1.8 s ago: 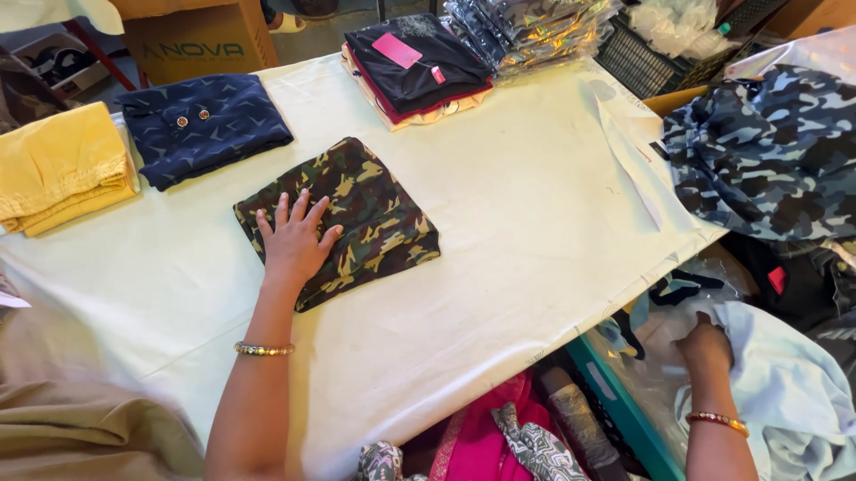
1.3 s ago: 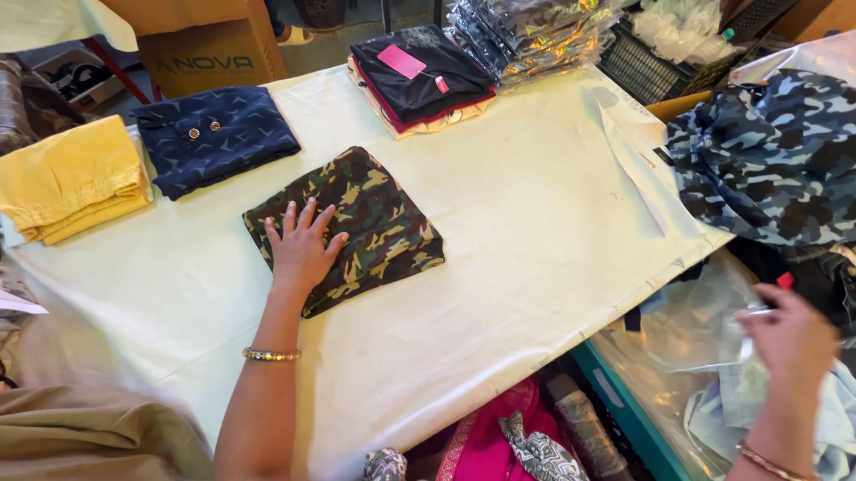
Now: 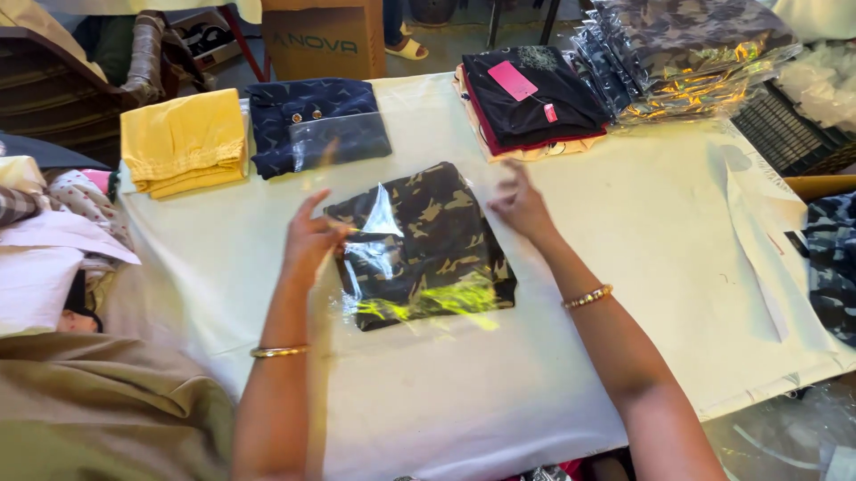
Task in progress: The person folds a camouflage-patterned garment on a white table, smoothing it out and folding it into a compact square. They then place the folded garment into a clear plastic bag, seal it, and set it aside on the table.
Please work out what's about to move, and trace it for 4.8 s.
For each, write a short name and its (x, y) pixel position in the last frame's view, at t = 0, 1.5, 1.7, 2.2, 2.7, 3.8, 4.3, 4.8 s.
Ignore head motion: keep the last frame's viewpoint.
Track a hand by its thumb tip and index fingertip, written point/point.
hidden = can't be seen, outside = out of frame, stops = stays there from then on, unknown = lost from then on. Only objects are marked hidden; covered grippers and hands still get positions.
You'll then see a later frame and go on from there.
green camouflage garment: (423, 246) (568, 214) (575, 212) (582, 261) (583, 260) (567, 247) (588, 241) (568, 209)
clear plastic bag: (395, 227) (385, 250) (388, 250) (382, 263) (382, 263) (388, 260) (413, 219) (412, 197)
left hand: (347, 231)/(331, 191) (367, 252)/(355, 200) (396, 259)/(391, 208) (517, 284)/(500, 240) (540, 252)/(535, 243) (398, 334)/(431, 262) (445, 261)/(436, 256) (474, 293)/(473, 253)
right hand: (488, 199)/(505, 156) (538, 262)/(519, 212) (551, 259)/(527, 214) (631, 292)/(654, 249) (626, 267)/(645, 229) (571, 285)/(570, 218) (601, 259)/(606, 201) (584, 241)/(597, 181)

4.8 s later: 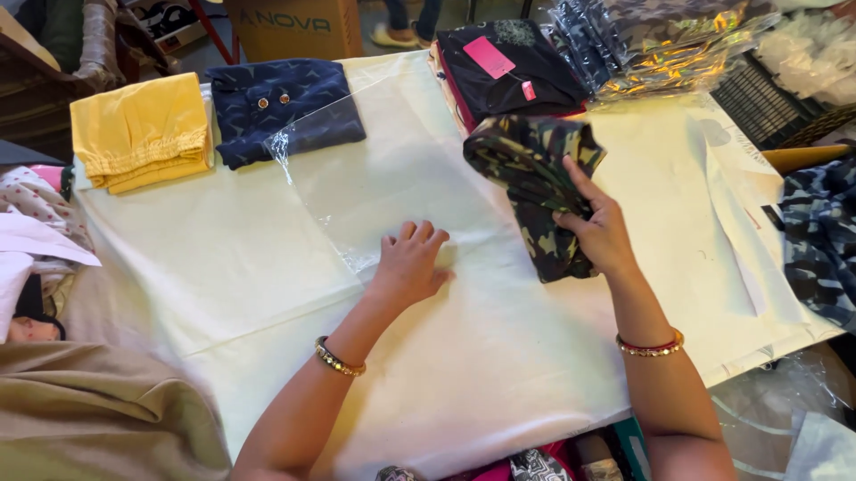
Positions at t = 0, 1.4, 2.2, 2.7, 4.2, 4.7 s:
green camouflage garment: (538, 187) (543, 182) (546, 172) (495, 220) (471, 265) (476, 243)
clear plastic bag: (381, 180) (388, 184) (368, 184) (386, 195) (381, 154) (391, 138)
left hand: (447, 276)/(446, 236) (438, 249)/(431, 221) (365, 237)/(356, 227) (392, 272)/(408, 252) (428, 223)/(454, 206) (464, 249)/(500, 236)
right hand: (554, 219)/(566, 158) (560, 217)/(578, 158) (560, 215)/(583, 155) (516, 250)/(513, 190) (513, 288)/(474, 240) (512, 276)/(489, 241)

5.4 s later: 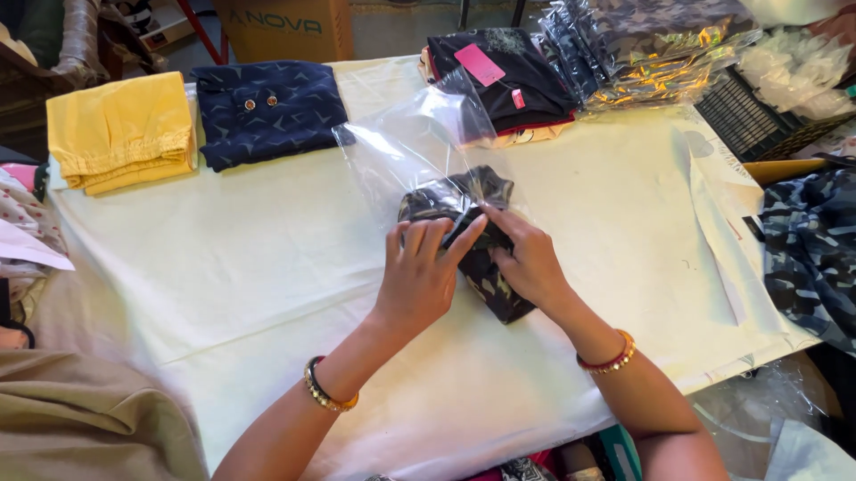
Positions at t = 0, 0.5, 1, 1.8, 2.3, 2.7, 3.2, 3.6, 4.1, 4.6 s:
green camouflage garment: (471, 234) (466, 252) (471, 254) (473, 251) (474, 253) (472, 246) (469, 249) stops
left hand: (449, 269)/(481, 225) (435, 301)/(429, 281) (446, 318)/(438, 264) (410, 294)/(432, 250) (417, 297)/(423, 246) (432, 299)/(429, 258) (432, 301)/(428, 257) (431, 296)/(433, 252) (443, 298)/(431, 250) (410, 333)/(469, 308)
right hand: (494, 253)/(486, 209) (510, 261)/(511, 228) (465, 329)/(452, 278) (476, 330)/(435, 288) (488, 319)/(439, 301) (481, 307)/(447, 287) (520, 294)/(512, 268) (434, 293)/(424, 243) (414, 284)/(396, 244) (531, 284)/(543, 246)

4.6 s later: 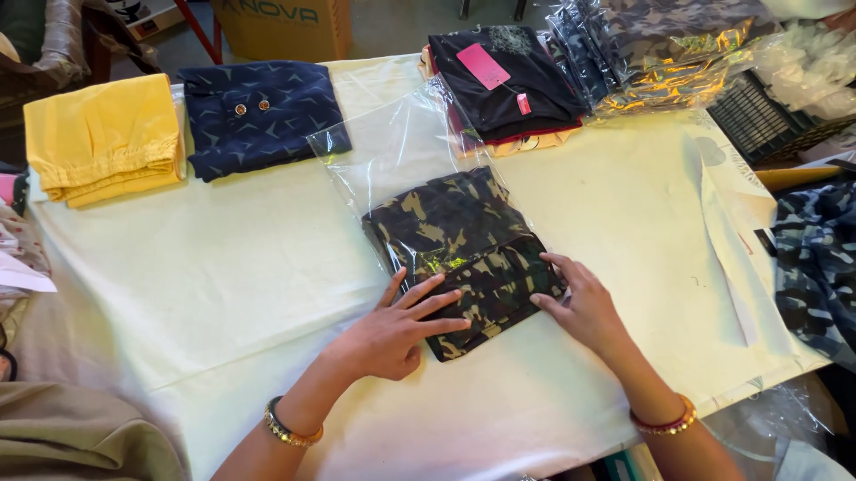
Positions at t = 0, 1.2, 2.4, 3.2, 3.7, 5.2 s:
green camouflage garment: (463, 257) (448, 245) (397, 192) (406, 223) (405, 226) (402, 250)
clear plastic bag: (417, 184) (410, 194) (396, 188) (406, 223) (409, 238) (402, 250)
left hand: (407, 346)/(468, 319) (463, 252)/(473, 228) (463, 254)/(479, 222) (377, 325)/(417, 286) (355, 341)/(380, 313) (353, 319)/(344, 319)
right hand: (532, 292)/(544, 252) (504, 315)/(498, 282) (479, 248)/(478, 226) (457, 330)/(454, 273) (518, 286)/(493, 279) (490, 280)/(492, 293)

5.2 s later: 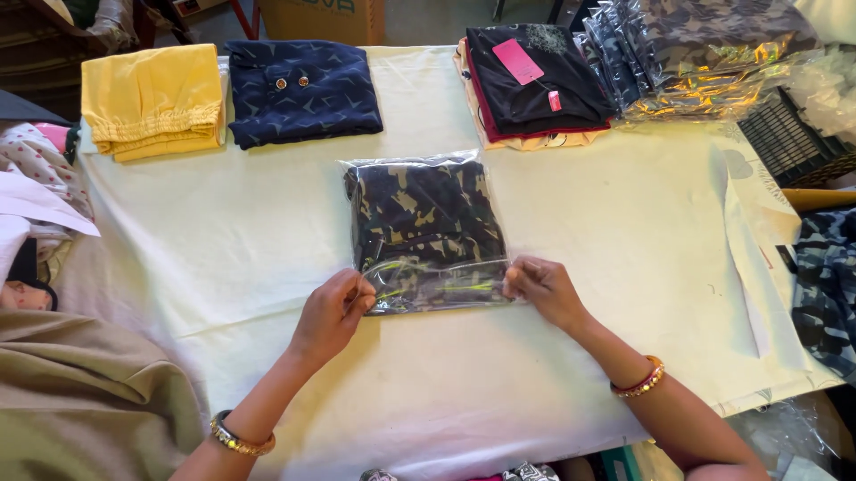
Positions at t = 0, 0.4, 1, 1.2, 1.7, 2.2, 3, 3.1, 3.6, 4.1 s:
green camouflage garment: (427, 234) (425, 237) (422, 228) (419, 226) (403, 168) (433, 248) stops
clear plastic bag: (427, 234) (425, 235) (422, 227) (419, 225) (399, 159) (433, 248) (432, 252) (432, 252) (428, 244) (429, 244)
left hand: (374, 295)/(365, 293) (364, 292)/(364, 269) (379, 318)/(416, 287) (374, 303)/(410, 271) (283, 136)/(251, 75) (359, 238)/(312, 195) (368, 240)/(353, 192) (390, 239)/(387, 200) (428, 277)/(421, 226) (428, 277)/(423, 227)
right hand: (508, 272)/(509, 285) (494, 268)/(514, 253) (477, 313)/(475, 273) (480, 302)/(476, 261) (485, 200)/(486, 181) (502, 253)/(498, 249) (512, 289)/(528, 227) (492, 279)/(506, 215) (451, 302)/(447, 241) unknown

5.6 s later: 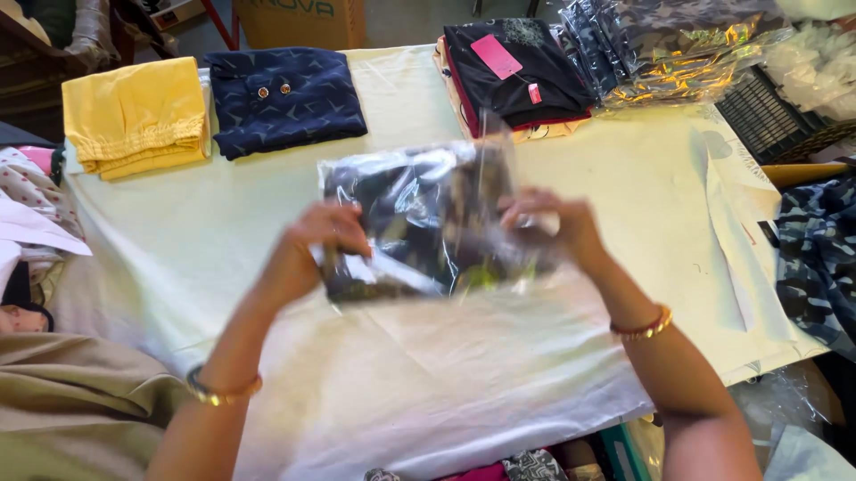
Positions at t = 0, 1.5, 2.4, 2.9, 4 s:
green camouflage garment: (425, 224) (421, 268) (415, 264) (423, 269) (429, 275)
clear plastic bag: (428, 220) (424, 266) (418, 264) (425, 268) (434, 271)
left hand: (347, 266)/(365, 249) (495, 230)/(489, 189) (486, 229)/(480, 188) (477, 228)/(481, 191) (473, 265)/(489, 237)
right hand: (520, 232)/(516, 209) (467, 359)/(466, 298) (701, 264)/(722, 243) (515, 272)/(485, 257) (497, 261)/(497, 226)

